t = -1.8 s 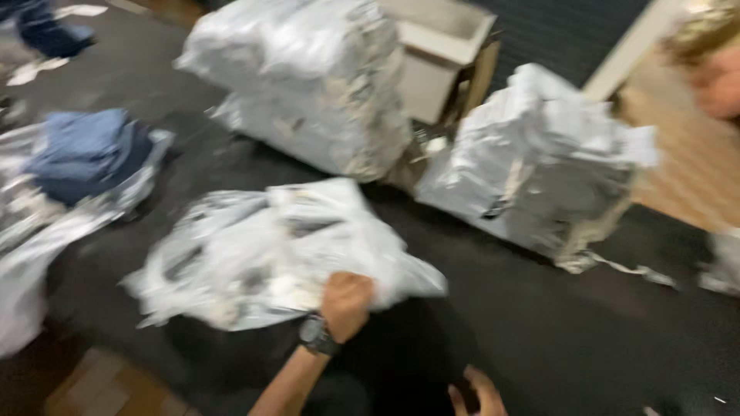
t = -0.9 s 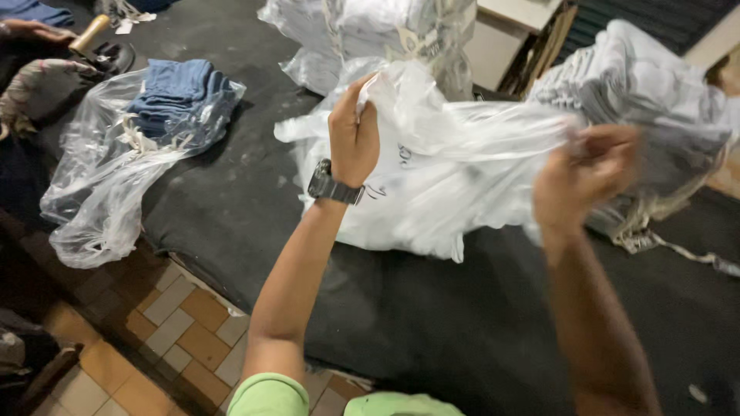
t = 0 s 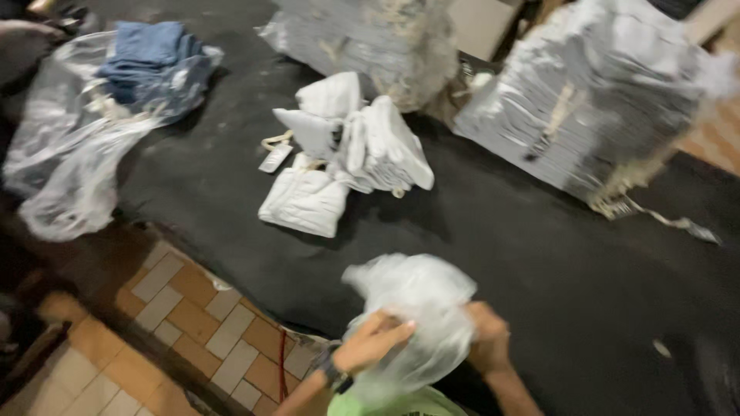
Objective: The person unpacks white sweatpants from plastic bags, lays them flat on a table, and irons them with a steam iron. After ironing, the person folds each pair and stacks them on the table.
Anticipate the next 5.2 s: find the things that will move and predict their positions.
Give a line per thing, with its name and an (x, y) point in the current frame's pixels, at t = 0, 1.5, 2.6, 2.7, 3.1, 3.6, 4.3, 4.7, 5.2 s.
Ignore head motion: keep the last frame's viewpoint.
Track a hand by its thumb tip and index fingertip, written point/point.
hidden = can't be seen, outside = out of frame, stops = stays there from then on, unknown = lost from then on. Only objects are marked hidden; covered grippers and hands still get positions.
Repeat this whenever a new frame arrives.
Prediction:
clear plastic bag: (410, 318) outside stops
white drawstring sweatpants: (399, 144) (399, 144) (409, 148) (435, 135) (512, 305) (555, 346) outside (507, 308) (497, 308)
left hand: (419, 348)/(415, 307) (464, 388)/(445, 370) (421, 120)/(413, 124) (458, 124)/(454, 127) (514, 327)/(505, 315) (436, 279)/(417, 271) (495, 362)/(480, 326) (476, 314)/(469, 294) (463, 316)/(459, 309)
right hand: (455, 323)/(460, 315) outside (477, 372)/(481, 372) (487, 354)/(488, 354) (644, 405)/(634, 386) outside outside (644, 415)/outside outside

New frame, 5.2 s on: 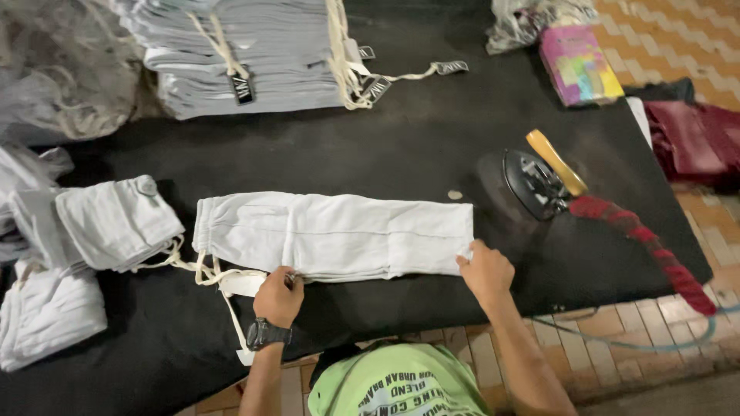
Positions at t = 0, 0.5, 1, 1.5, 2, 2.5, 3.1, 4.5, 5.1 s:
white drawstring sweatpants: (338, 237) (334, 238) (331, 240) (371, 268) (327, 197) (363, 231) (372, 229) (341, 241) (346, 241)
steam iron with wooden handle: (541, 180) (541, 180) (541, 180) (541, 180) (541, 180) (541, 180) (540, 181) (485, 189) (382, 241)
left hand: (297, 276)/(291, 272) (302, 273)/(293, 272) (291, 287)/(284, 279) (287, 287)/(284, 277) (279, 258)/(276, 233) (415, 228)/(408, 209) (358, 201)/(354, 197) (343, 285)/(334, 278) (328, 290)/(325, 286)
right hand: (458, 258)/(471, 255) (473, 217)/(481, 216) (464, 276)/(485, 274) (541, 184)/(562, 172) (455, 153)/(448, 143) (437, 202)/(440, 185) (542, 178)/(556, 174) (492, 177)/(501, 167) (395, 232)/(383, 218)

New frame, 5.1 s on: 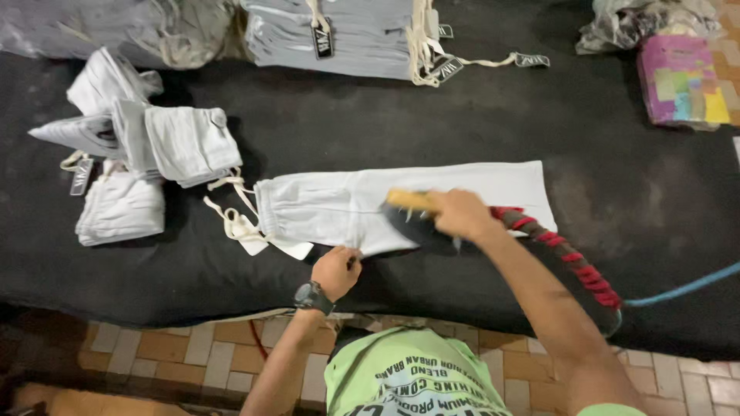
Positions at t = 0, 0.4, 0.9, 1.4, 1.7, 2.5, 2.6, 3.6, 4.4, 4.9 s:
white drawstring sweatpants: (387, 208) (408, 206) (408, 201) (407, 208) (396, 209) (404, 208) (391, 211) (389, 209) (387, 213) (403, 206)
steam iron with wooden handle: (422, 220) (376, 211) (363, 206) (315, 201) (431, 228) (632, 198) (632, 198) (632, 198) (632, 198) (615, 204)
left hand: (359, 256)/(356, 251) (288, 224)/(265, 223) (289, 219)/(279, 220) (277, 225)/(270, 225) (270, 229)/(262, 234) (301, 201)/(309, 188) (291, 199)/(302, 193) (429, 222)/(422, 209) (546, 227)/(539, 186) (374, 156)/(365, 156)
right hand: (436, 216)/(427, 199) (394, 205)/(390, 192) (379, 198)/(381, 185) (333, 203)/(326, 189) (455, 231)/(450, 219) (552, 172)/(552, 149) (514, 179)/(506, 150) (530, 192)/(534, 187) (545, 216)/(557, 180) (630, 181)/(624, 184)

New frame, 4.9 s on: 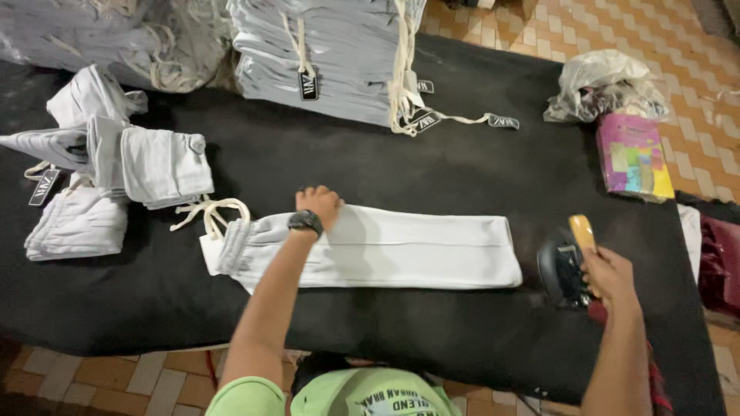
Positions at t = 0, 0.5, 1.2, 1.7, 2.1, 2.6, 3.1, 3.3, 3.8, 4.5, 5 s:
white drawstring sweatpants: (370, 248) (369, 251) (360, 252) (357, 253) (379, 250) (371, 250) (357, 251) (357, 251) (368, 249) (301, 243) (299, 243)
steam iron with wooden handle: (570, 266) (367, 228) (523, 248) (402, 261) (323, 252) (262, 257) (442, 257) (528, 256) (564, 251) stops
left hand: (346, 197)/(339, 196) (338, 193)/(332, 181) (244, 269)/(224, 273) (240, 264)/(219, 266) (265, 222)/(242, 223) (251, 213)/(238, 222) (202, 234)/(170, 221) (228, 256)/(202, 240) (391, 326)/(388, 301) (239, 253)/(237, 251) (248, 264)/(212, 261)
right hand: (584, 244)/(580, 246) (377, 209)/(384, 209) (537, 233)/(547, 232) (415, 252)/(421, 253) (334, 236)/(344, 230) (261, 249)/(273, 241) (450, 243)/(464, 243) (541, 238)/(554, 247) (502, 273)/(520, 275) (364, 282)/(370, 255) (349, 260)/(360, 238)

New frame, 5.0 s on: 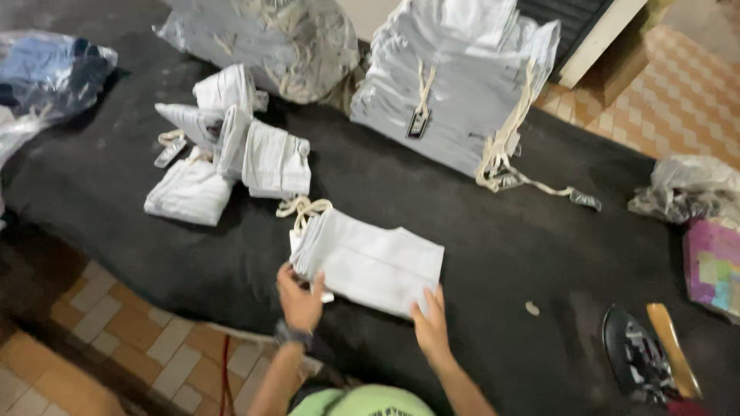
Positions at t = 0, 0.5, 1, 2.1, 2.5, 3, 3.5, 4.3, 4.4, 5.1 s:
white drawstring sweatpants: (370, 263) (415, 245) (444, 271) (491, 16) (487, 10) (487, 10) hidden hidden hidden hidden
white drawstring sweatpants: (277, 159) (277, 159) (277, 159) (277, 159) (274, 160) (427, 241) (457, 249) (415, 279) (415, 277) (413, 284)
left hand: (322, 270)/(291, 258) (445, 267)/(452, 250) (382, 279)/(370, 258) (403, 24)/(391, 6) (256, 162)/(227, 166) (459, 252)/(446, 240) (549, 261)/(546, 246) (353, 233)/(341, 223) (318, 232)/(307, 219) (374, 306)/(372, 300)
right hand: (411, 294)/(424, 276) (392, 285)/(402, 262) (509, 297)/(538, 296) (555, 113)/(550, 120) (434, 279)/(441, 282) (475, 299)/(505, 279) (469, 292)/(470, 276) (500, 317)/(504, 306) (526, 337)/(529, 331) (554, 339)/(561, 345)

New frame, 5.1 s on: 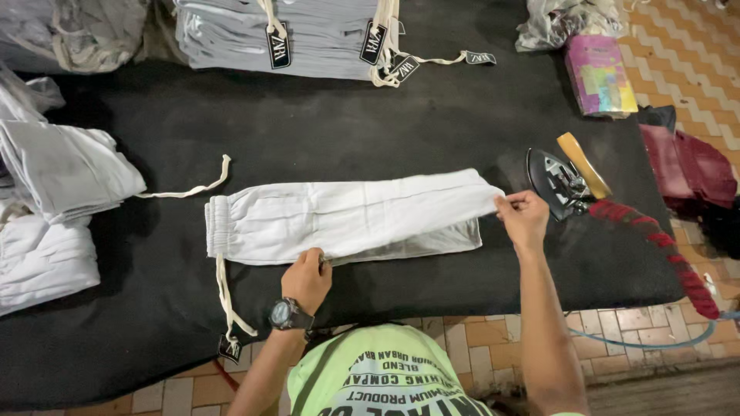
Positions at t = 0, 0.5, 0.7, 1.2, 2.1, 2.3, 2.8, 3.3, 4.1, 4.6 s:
white drawstring sweatpants: (353, 217) (349, 219) (380, 197) (371, 215) (375, 215) (370, 215) (381, 211) (368, 215) (369, 212) (376, 207)
steam iron with wooden handle: (563, 179) (563, 179) (563, 179) (563, 179) (563, 179) (548, 183) (508, 188) (396, 196) (465, 204) (374, 242)
left hand: (326, 259)/(321, 256) (317, 246)/(311, 243) (335, 253)/(332, 250) (438, 217)/(432, 210) (494, 221)/(482, 172) (495, 218)/(484, 175) (342, 186)/(333, 187) (334, 185)/(327, 174) (357, 252)/(351, 248) (264, 233)/(237, 238)
right hand: (492, 203)/(498, 205) (475, 204)/(486, 194) (500, 179)/(510, 175) (484, 208)/(481, 202) (539, 176)/(550, 160) (564, 179)/(574, 165) (518, 181)/(516, 167) (398, 184)/(401, 166) (470, 194)/(468, 172) (380, 254)/(365, 234)

